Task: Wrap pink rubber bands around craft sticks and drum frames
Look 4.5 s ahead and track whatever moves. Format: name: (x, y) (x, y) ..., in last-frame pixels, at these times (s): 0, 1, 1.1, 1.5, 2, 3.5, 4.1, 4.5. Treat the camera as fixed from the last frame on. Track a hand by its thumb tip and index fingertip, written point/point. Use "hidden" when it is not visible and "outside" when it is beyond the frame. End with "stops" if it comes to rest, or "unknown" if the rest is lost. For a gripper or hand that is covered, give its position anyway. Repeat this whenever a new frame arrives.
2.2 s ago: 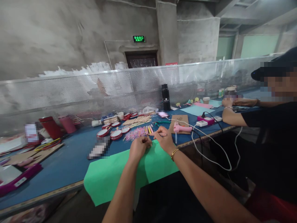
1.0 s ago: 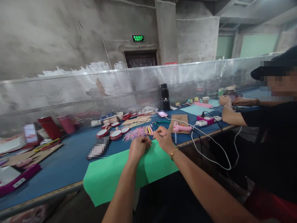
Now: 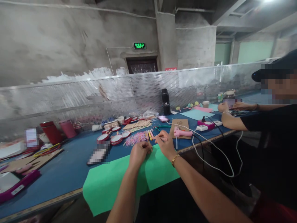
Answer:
right hand: (155, 135)/(158, 139) (152, 136)/(150, 138) (153, 134)/(150, 136) (153, 134)/(151, 135) (156, 134)/(157, 137) (156, 137)/(158, 141) stops

